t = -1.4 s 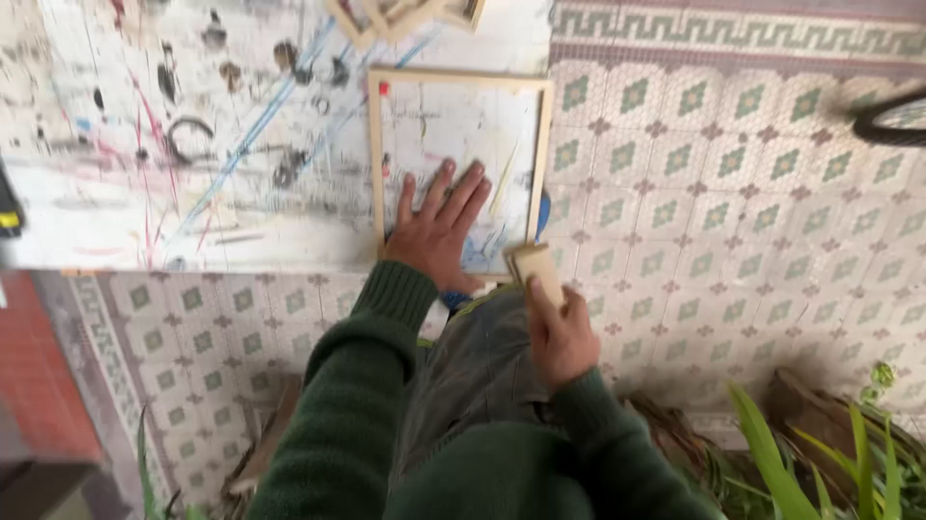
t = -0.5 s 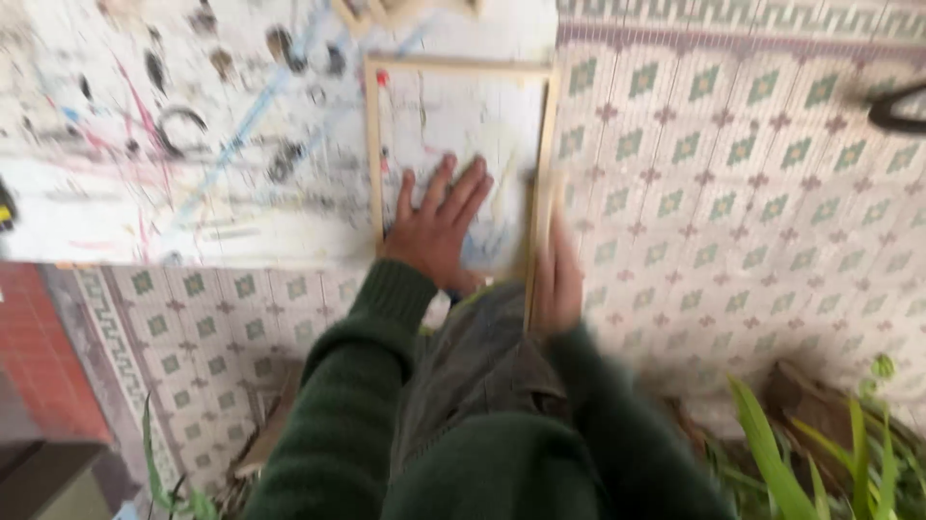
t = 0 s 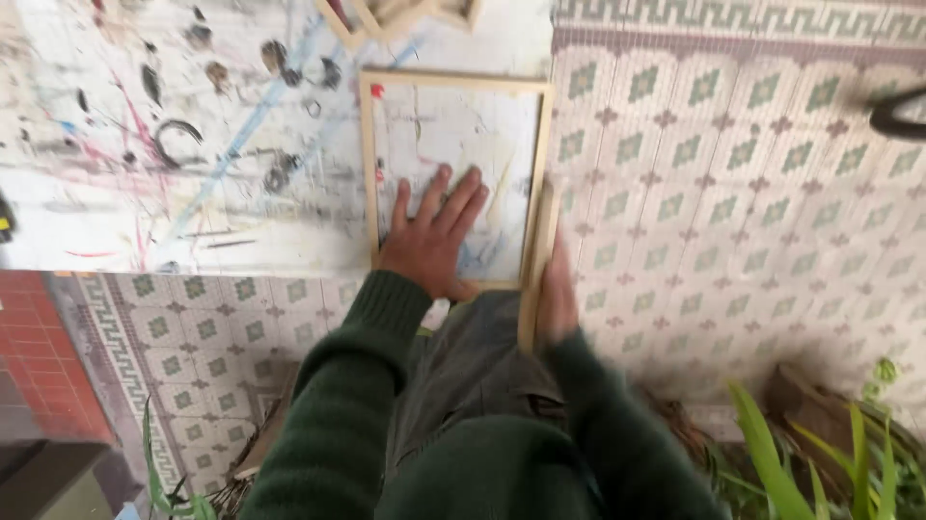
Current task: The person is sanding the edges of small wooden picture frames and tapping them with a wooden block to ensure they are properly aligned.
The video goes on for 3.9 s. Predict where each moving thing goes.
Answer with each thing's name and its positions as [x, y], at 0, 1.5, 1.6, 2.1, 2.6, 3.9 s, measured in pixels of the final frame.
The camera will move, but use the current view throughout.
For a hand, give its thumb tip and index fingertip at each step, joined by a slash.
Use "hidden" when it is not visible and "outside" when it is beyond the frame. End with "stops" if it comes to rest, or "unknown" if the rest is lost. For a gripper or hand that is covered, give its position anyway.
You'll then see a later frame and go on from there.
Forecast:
wooden sanding block: [538, 266] [545, 269] [564, 172] [573, 134] [575, 130] [534, 284]
right hand: [560, 259]/[553, 210] [571, 248]/[552, 208] [587, 163]/[577, 125] [597, 135]/[586, 89] [595, 126]/[580, 90] [542, 271]/[549, 229]

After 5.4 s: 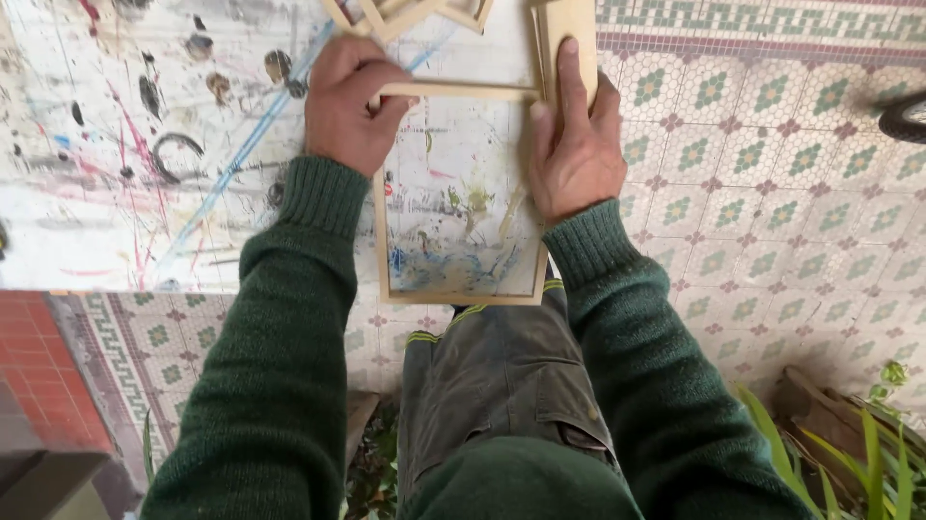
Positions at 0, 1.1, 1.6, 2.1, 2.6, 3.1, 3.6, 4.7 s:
small rectangular wooden picture frame: [463, 195] [450, 189] [441, 184] [443, 190] [443, 181] [432, 185] [472, 200] [469, 192]
wooden sanding block: [570, 84] [570, 150] [539, 88] [521, 160] [570, 115] [514, 134] [576, 162] [556, 151]
left hand: [409, 92]/[400, 86] [400, 90]/[386, 77] [393, 86]/[382, 70] [393, 89]/[381, 73] [395, 82]/[384, 71] [390, 86]/[375, 79] [417, 95]/[412, 88] [419, 91]/[413, 80]
right hand: [551, 100]/[580, 46] [536, 149]/[556, 113] [524, 111]/[539, 61] [507, 174]/[513, 126] [553, 132]/[571, 96] [508, 130]/[523, 86] [547, 168]/[561, 122] [517, 128]/[538, 95]

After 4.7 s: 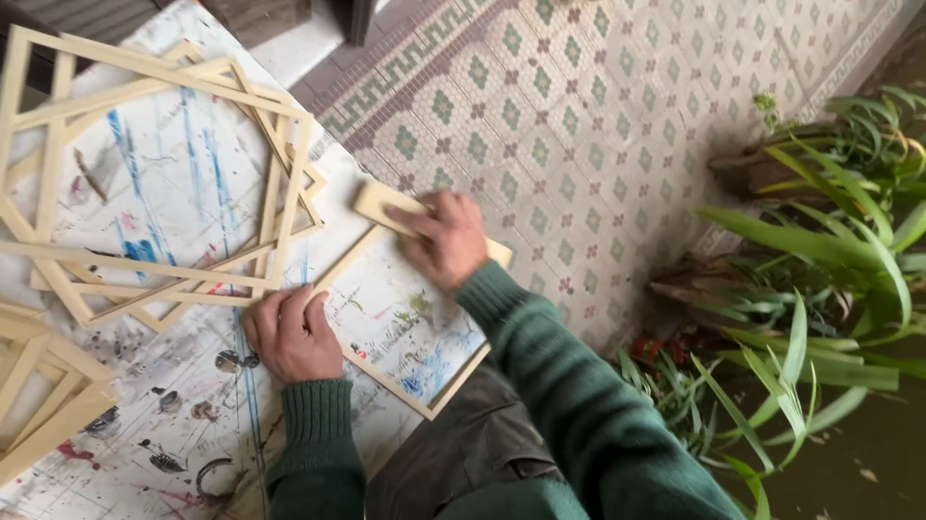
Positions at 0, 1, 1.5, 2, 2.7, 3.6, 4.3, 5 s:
small rectangular wooden picture frame: [408, 309] [426, 302] [413, 306] [419, 300] [415, 299] [406, 303] [416, 315] [420, 307]
wooden sanding block: [431, 231] [456, 243] [417, 215] [446, 242] [451, 238] [477, 258] [407, 200] [532, 307]
left hand: [319, 290]/[310, 289] [328, 285]/[317, 283] [319, 285]/[309, 284] [321, 285]/[310, 281] [320, 284]/[309, 282] [314, 284]/[303, 284] [330, 302]/[317, 302] [506, 341]/[456, 287]
right hand: [396, 244]/[386, 216] [427, 253]/[421, 232] [393, 231]/[378, 198] [414, 255]/[409, 229] [416, 251]/[415, 226] [468, 271]/[464, 239] [406, 214]/[391, 180] [524, 315]/[514, 288]

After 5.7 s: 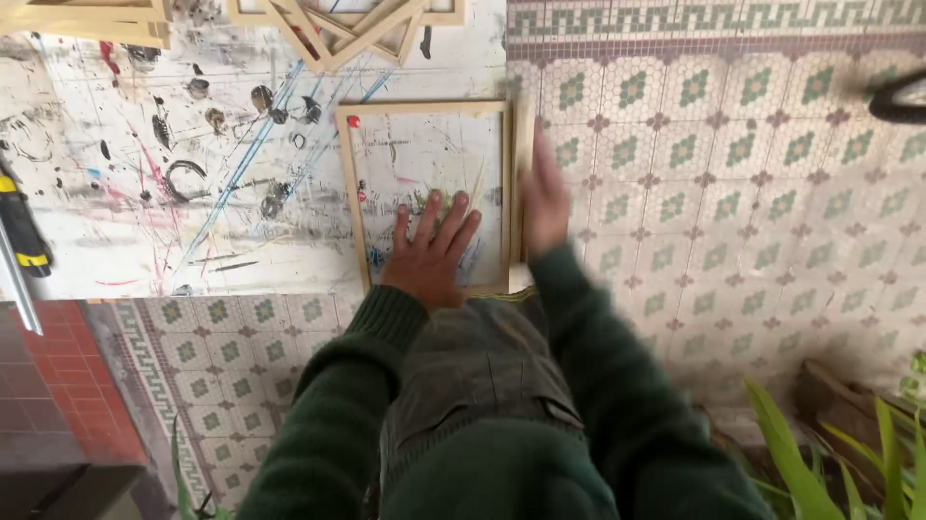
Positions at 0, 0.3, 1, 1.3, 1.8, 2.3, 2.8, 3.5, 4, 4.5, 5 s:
small rectangular wooden picture frame: [428, 201] [432, 209] [431, 205] [432, 203] [432, 204] [432, 203] [432, 202] [460, 208] [434, 331] [233, 332] [274, 278]
wooden sanding block: [522, 188] [517, 283] [523, 166] [514, 290] [512, 289] [514, 275] [571, 364] [568, 460] [508, 487] [437, 441] [338, 248]
left hand: [467, 286]/[474, 213] [464, 298]/[476, 218] [467, 303]/[474, 219] [471, 301]/[474, 216] [466, 301]/[472, 217] [462, 301]/[473, 219] [478, 305]/[475, 216] [400, 265]/[377, 243] [321, 340]/[322, 304] [122, 334]/[128, 318] [171, 279]/[184, 258]
right hand: [529, 173]/[539, 133] [532, 242]/[531, 210] [527, 161]/[539, 122] [521, 258]/[529, 224] [511, 266]/[523, 231] [510, 269]/[514, 231] [567, 383]/[561, 357] [558, 472]/[587, 458] [516, 483]/[521, 462] [420, 456]/[462, 427] [327, 283]/[363, 242]

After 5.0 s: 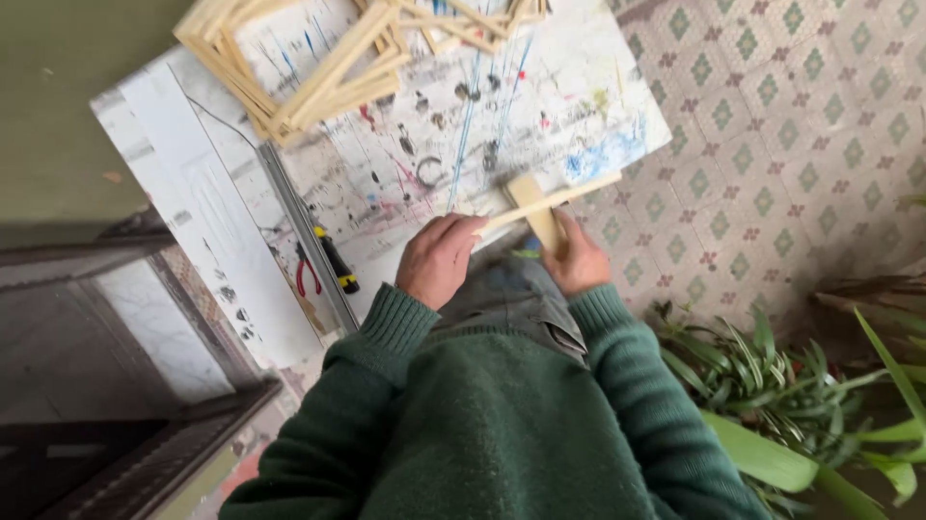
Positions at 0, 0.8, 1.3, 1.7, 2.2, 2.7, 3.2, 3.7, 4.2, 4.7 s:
small rectangular wooden picture frame: [538, 209] [535, 163] [507, 163] [484, 131] [472, 126] [471, 127] [469, 132] [465, 134] [462, 139] [456, 133]
wooden sanding block: [541, 221] [542, 196] [549, 177] [540, 181] [503, 169] [471, 201] [460, 227] [455, 204] [453, 224] [482, 223]
left hand: [471, 237]/[477, 217] [468, 199]/[457, 209] [443, 182]/[439, 193] [412, 138]/[423, 167] [399, 133]/[411, 170] [398, 131]/[410, 165] [393, 131]/[405, 164] [393, 137]/[405, 169] [391, 138]/[403, 171] [387, 138]/[392, 169]
right hand: [542, 253]/[560, 208] [539, 233]/[557, 188] [535, 220]/[548, 182] [534, 226]/[540, 190] [503, 222]/[508, 185] [478, 248]/[482, 211] [468, 274]/[468, 236] [461, 253]/[462, 213] [460, 270]/[460, 231] [500, 270]/[493, 232]

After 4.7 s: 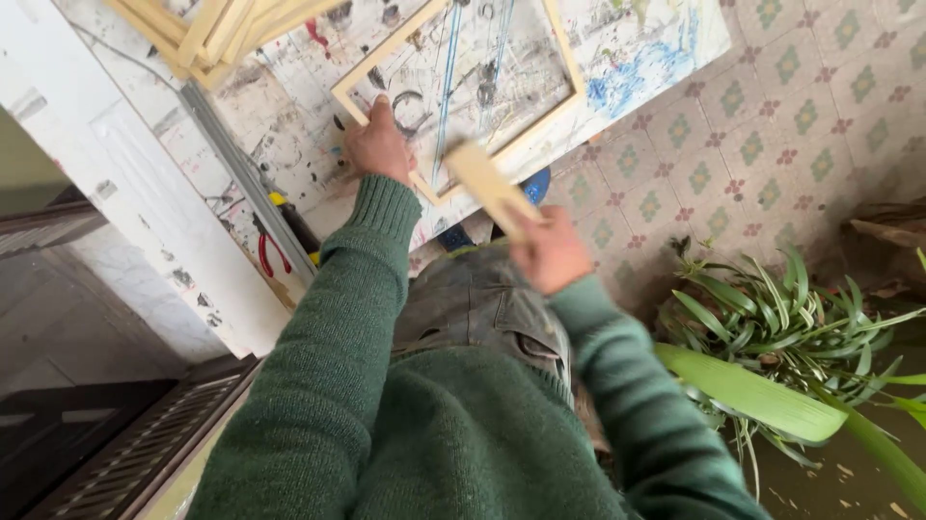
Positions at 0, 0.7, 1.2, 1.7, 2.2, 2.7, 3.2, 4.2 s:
small rectangular wooden picture frame: [463, 87] [463, 86] [460, 86] [457, 85] [465, 88] [494, 123] [524, 163] [542, 179]
wooden sanding block: [496, 195] [562, 124] [564, 129] [567, 134] [566, 136] [546, 112] [516, 129] [470, 222]
left hand: [381, 98]/[390, 135] [382, 100]/[388, 125] [381, 105]/[385, 132] [377, 106]/[383, 134] [384, 109]/[396, 137] [402, 150]/[416, 171] [436, 192]/[434, 209] [452, 209]/[446, 226]
right hand: [518, 247]/[508, 205] [580, 173]/[575, 129] [590, 179]/[580, 137] [597, 180]/[586, 141] [590, 179]/[583, 136] [557, 169]/[559, 121] [525, 189]/[529, 155] [490, 274]/[485, 248]

